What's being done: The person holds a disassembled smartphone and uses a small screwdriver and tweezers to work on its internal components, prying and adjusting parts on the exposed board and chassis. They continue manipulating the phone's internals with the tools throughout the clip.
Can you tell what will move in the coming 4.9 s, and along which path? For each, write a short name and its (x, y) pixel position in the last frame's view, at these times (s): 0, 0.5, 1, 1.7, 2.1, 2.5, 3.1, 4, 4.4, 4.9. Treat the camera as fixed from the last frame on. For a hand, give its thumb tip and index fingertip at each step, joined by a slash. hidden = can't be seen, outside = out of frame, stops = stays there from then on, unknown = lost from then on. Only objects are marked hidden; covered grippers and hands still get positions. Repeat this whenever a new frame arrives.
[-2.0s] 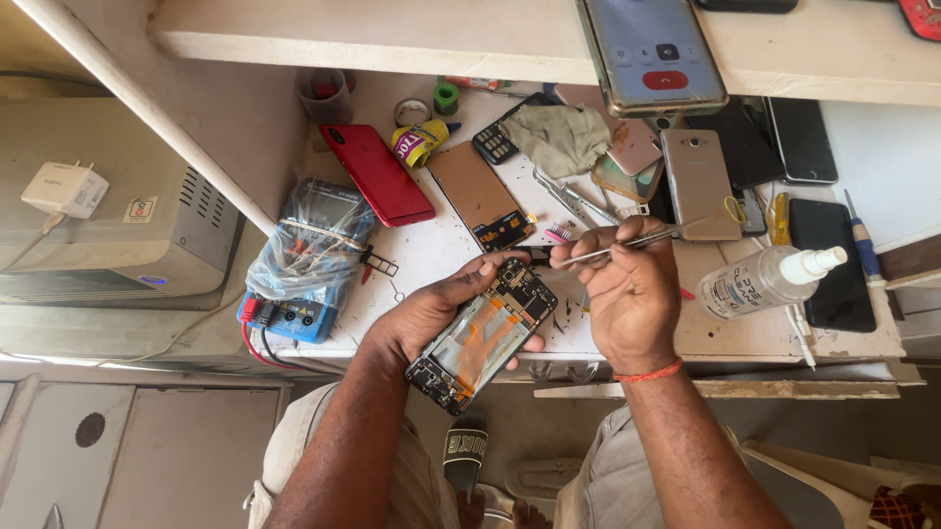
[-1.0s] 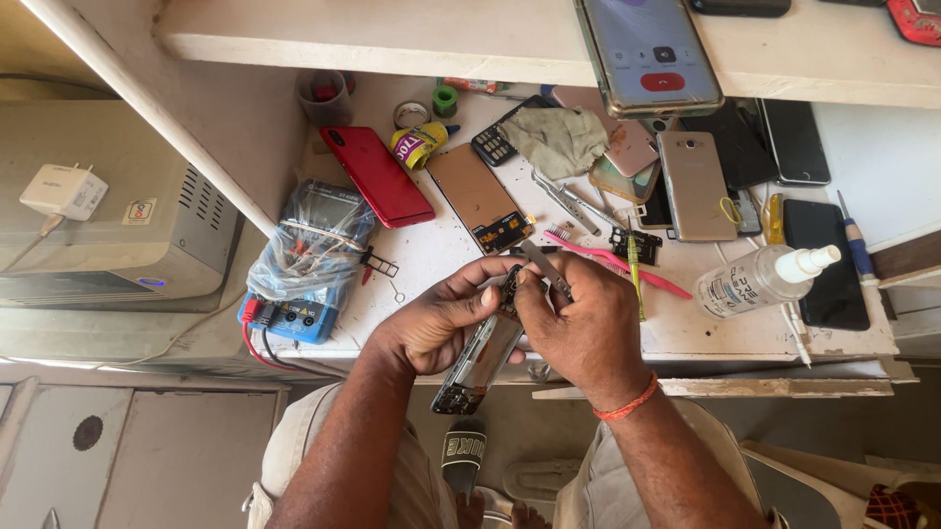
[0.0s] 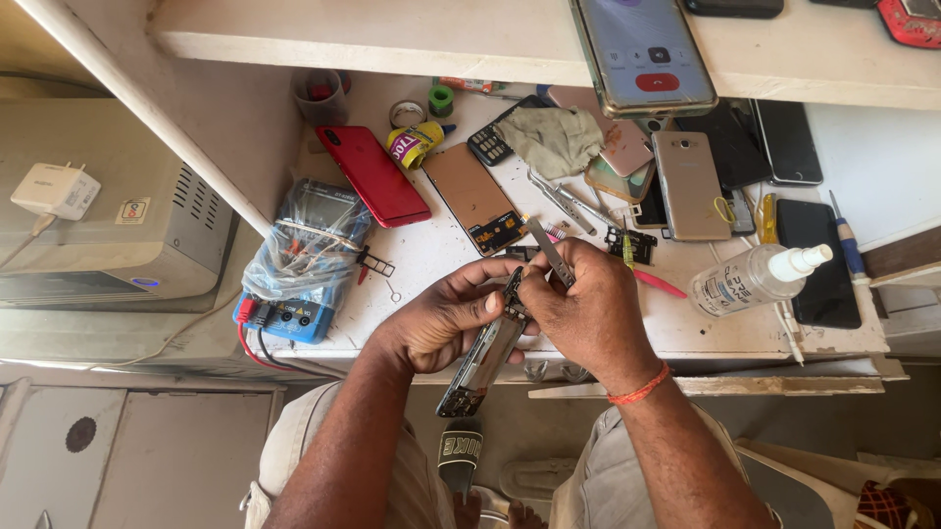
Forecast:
disassembled smartphone chassis: (485, 345) (476, 338) (445, 314) (443, 316) (440, 321) (451, 330) (439, 327) (453, 320) (473, 306) (496, 298)
metal tweezers: (550, 253) (540, 247) (561, 271) (598, 265) (584, 274) (611, 286) (516, 315) (642, 271) (627, 273) (634, 271)
left hand: (496, 298)/(523, 270) (484, 274)/(518, 258) (444, 233)/(503, 237) (437, 231)/(506, 242) (435, 232)/(509, 247) (448, 261)/(524, 256) (456, 236)/(518, 256) (444, 233)/(510, 235) (451, 220)/(517, 216) (452, 220)/(527, 217)
right hand: (527, 275)/(534, 279) (528, 265)/(529, 271) (561, 288)/(574, 287) (580, 268)/(597, 281) (580, 282)/(596, 284) (575, 276)/(585, 273) (481, 287)/(481, 264) (629, 263)/(638, 250) (627, 266)/(632, 253) (633, 272)/(637, 259)

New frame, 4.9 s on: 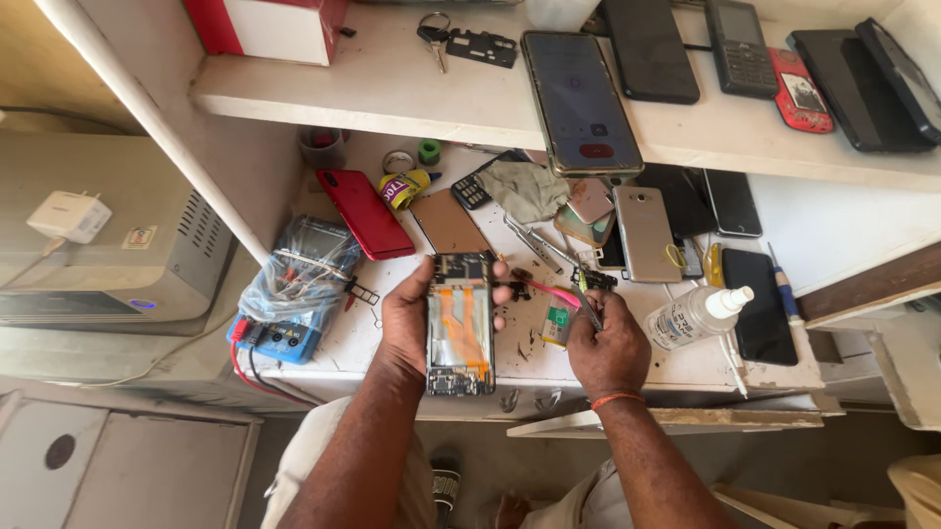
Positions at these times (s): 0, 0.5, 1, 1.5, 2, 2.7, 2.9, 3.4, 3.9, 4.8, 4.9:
disassembled smartphone chassis: (460, 323) (469, 328) (482, 324) (478, 324) (484, 333) (511, 339) (515, 340) stops
metal tweezers: (587, 306) (592, 309) (581, 302) (604, 314) (548, 293) (593, 299) stops
left hand: (425, 255)/(489, 254) (436, 270)/(474, 269) (464, 283)/(468, 271) (464, 281)/(467, 269) (476, 288)/(476, 282) (492, 305)/(506, 292) (497, 302)/(509, 293) (500, 302)/(502, 299) (490, 308)/(502, 289) (495, 301)/(506, 292) (497, 312)/(508, 295)
right hand: (585, 307)/(590, 296) (590, 308)/(596, 295) (575, 300)/(584, 292) (588, 292)/(590, 295) (518, 295)/(515, 296) (554, 300)/(550, 308) (557, 300)/(551, 306) (559, 301)/(552, 307) (551, 304)/(548, 314) (556, 304)/(553, 312) (558, 303)/(556, 310)

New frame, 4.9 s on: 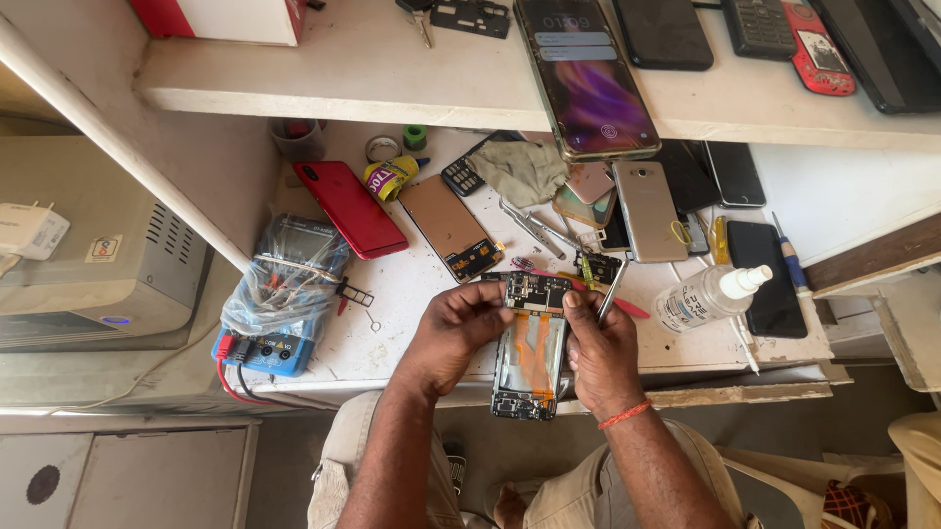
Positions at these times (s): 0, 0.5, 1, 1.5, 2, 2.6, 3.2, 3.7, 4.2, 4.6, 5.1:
metal tweezers: (613, 289) (608, 290) (605, 290) (606, 289) (613, 291) (608, 293) (613, 292) (593, 296) (587, 300) (581, 298) (573, 302)
left hand: (509, 313)/(518, 293) (503, 315)/(518, 290) (497, 303)/(517, 291) (499, 298)/(508, 289) (500, 297)/(513, 288) (496, 294)/(506, 285) (499, 293)/(510, 288) (528, 308)/(528, 295) (526, 311)/(525, 297) stops
right hand: (571, 298)/(568, 305) (565, 301)/(563, 311) (565, 303)/(561, 310) (567, 303)/(565, 312) (578, 306)/(569, 308) (566, 311)/(561, 306) (570, 315)/(569, 305) (551, 321)/(549, 312) (556, 320)/(551, 315) (553, 317)/(545, 321) (548, 317)/(544, 320)

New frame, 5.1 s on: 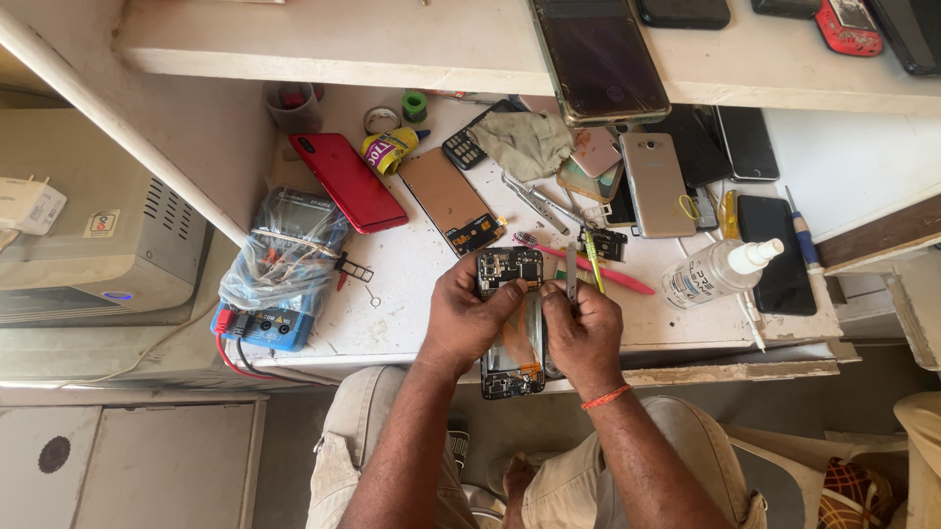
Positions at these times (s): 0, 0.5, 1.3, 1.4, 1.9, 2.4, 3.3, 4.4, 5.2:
disassembled smartphone chassis: (512, 323) (513, 322) (495, 317) (477, 312) (480, 310) (495, 317) (498, 308) (507, 317) (511, 319)
metal tweezers: (572, 275) (586, 279) (582, 243) (568, 252) (557, 245) (545, 251) (558, 253) (568, 257) (570, 261)
left hand: (519, 286)/(519, 269) (521, 284)/(520, 269) (490, 269)/(490, 257) (467, 264)/(467, 252) (471, 264)/(472, 250) (495, 275)/(496, 261) (452, 250)/(488, 252) (499, 283)/(513, 267) (482, 259)/(502, 261)
right hand: (546, 290)/(543, 293) (543, 293)/(548, 281) (564, 262)/(573, 264) (562, 267)/(570, 265) (550, 263)/(544, 256) (521, 276)/(518, 278) (532, 285)/(527, 279) (533, 279)/(537, 287) (532, 280)/(536, 291)

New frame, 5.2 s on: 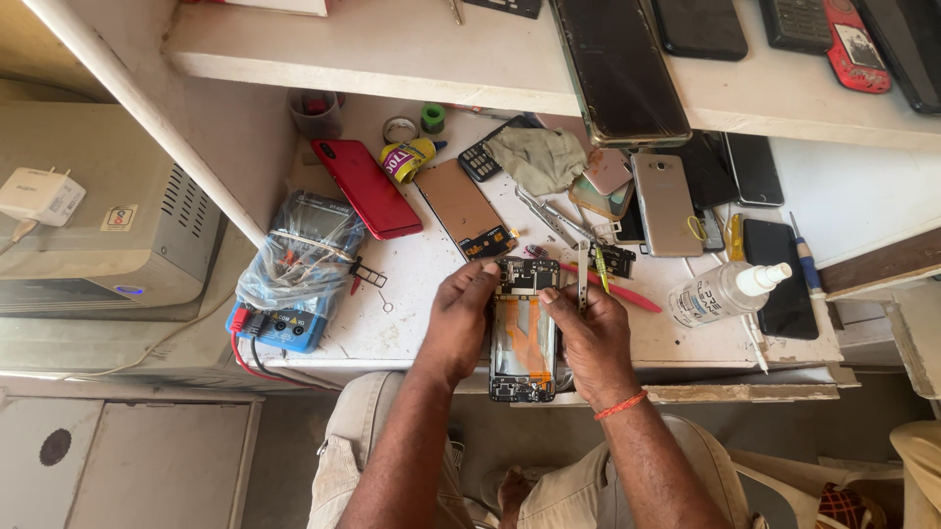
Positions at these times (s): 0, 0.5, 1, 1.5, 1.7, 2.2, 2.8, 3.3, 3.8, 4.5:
disassembled smartphone chassis: (523, 329) (530, 323) (518, 299) (557, 275) (503, 272) (477, 300) (480, 307) stops
metal tweezers: (584, 275) (589, 270) (576, 269) (608, 273) (524, 320) (622, 291) (608, 282) stops
left hand: (498, 269)/(517, 272) (493, 262)/(502, 265) (466, 254)/(480, 258) (492, 264)/(505, 250) (476, 263)/(521, 263) (419, 249)/(499, 244) (429, 268)/(504, 250) (436, 267)/(509, 249) stops
right hand: (546, 292)/(549, 303) (550, 291)/(550, 290) (544, 288)/(542, 287) (569, 273)/(576, 271) (508, 303)/(516, 299) (606, 277)/(614, 297) (599, 284)/(608, 297) stops

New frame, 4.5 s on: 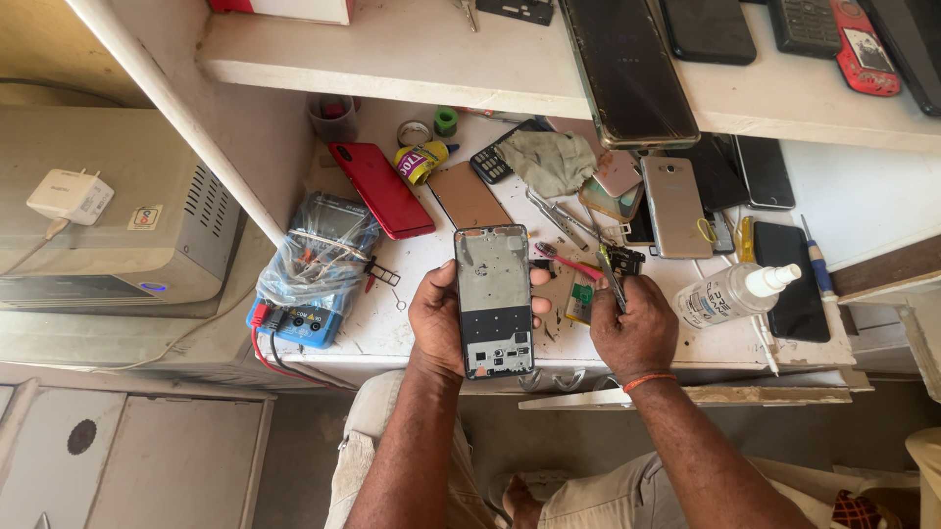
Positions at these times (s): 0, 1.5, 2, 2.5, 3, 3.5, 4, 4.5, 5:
disassembled smartphone chassis: (494, 301) (501, 297) (510, 298) (508, 293) (497, 282) (501, 282) (505, 281) (512, 293) (512, 303)
metal tweezers: (612, 278) (622, 285) (635, 287) (632, 286) (641, 284) (619, 299) (593, 289) stops
left hand: (448, 264)/(517, 245) (453, 260)/(521, 242) (466, 260)/(529, 240) (459, 254)/(525, 238) (454, 243)/(524, 235) (456, 239)/(524, 237) (466, 238)/(529, 242) (469, 247)/(531, 249) (470, 242)/(540, 253)
right hand: (607, 288)/(614, 296) (616, 289)/(623, 296) (629, 292)/(634, 300) (627, 292)/(635, 301) (628, 282)/(632, 299) (625, 276)/(580, 277) (559, 269)/(562, 248) (565, 269)/(578, 254) (564, 271)/(572, 259)

